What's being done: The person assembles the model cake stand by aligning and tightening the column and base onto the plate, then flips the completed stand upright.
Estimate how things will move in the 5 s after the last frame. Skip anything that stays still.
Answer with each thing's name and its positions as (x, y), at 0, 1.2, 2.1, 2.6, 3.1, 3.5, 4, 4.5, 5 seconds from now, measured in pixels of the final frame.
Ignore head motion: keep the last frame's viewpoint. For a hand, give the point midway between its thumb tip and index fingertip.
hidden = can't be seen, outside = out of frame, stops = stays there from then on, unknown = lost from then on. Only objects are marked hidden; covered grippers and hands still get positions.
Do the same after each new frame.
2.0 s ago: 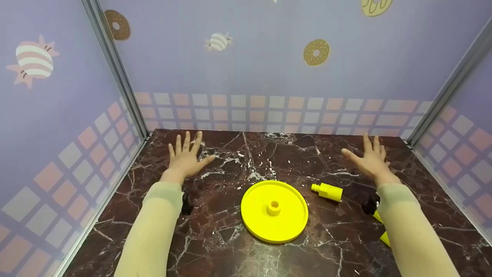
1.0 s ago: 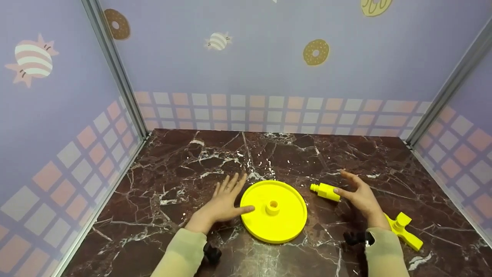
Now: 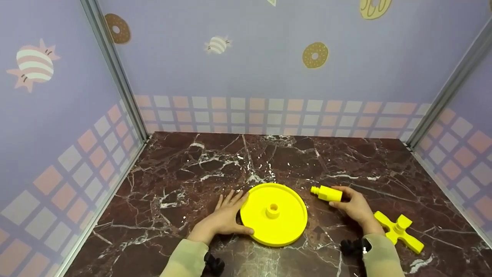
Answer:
yellow cylindrical column: (327, 194) (328, 188) (304, 187) (285, 193) (277, 197) stops
right hand: (328, 191) (329, 183) (302, 181) (283, 186) (275, 189) (274, 191) (272, 193) (272, 196) (273, 190)

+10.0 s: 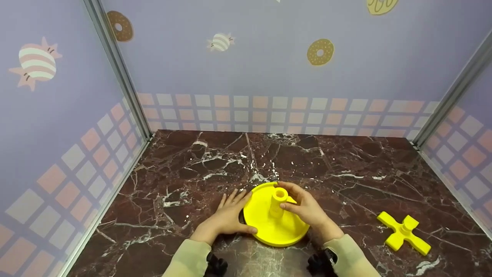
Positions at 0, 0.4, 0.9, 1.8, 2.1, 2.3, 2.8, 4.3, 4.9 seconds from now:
right hand: (275, 191) (276, 191) (276, 193) (276, 190) (276, 191) (276, 191) (276, 191) (292, 190) (372, 194)

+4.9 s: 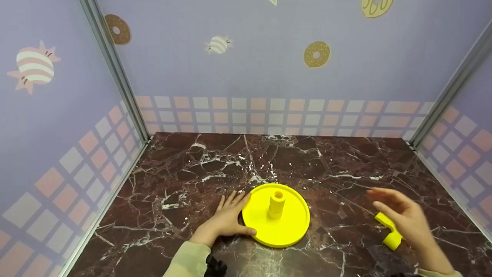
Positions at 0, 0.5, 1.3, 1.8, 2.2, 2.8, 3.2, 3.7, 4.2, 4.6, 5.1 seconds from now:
yellow cross-shaped base: (394, 230) (394, 230) (398, 225) (399, 222) (388, 209) (352, 198) (336, 192) (326, 186) (311, 182) (294, 182) (282, 185)
right hand: (369, 193) (406, 212) unknown

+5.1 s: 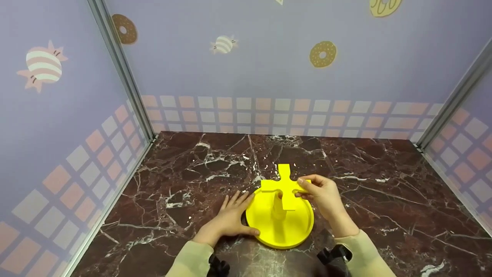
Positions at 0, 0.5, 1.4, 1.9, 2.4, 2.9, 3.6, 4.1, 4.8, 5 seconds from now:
right hand: (295, 177) (292, 180) (293, 192) (291, 194) (289, 198) (304, 179) (298, 193) (295, 201) (302, 179) (299, 184)

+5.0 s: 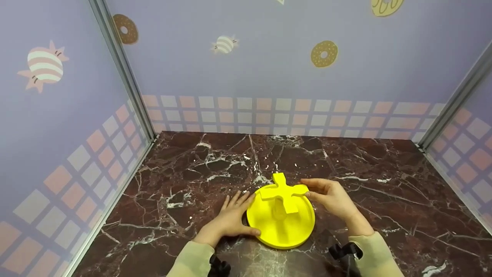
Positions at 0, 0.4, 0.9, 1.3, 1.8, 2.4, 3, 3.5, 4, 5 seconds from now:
right hand: (300, 184) (298, 196) (294, 203) (301, 186) (298, 185) (295, 200) (294, 201) (300, 182) (296, 191) (291, 204)

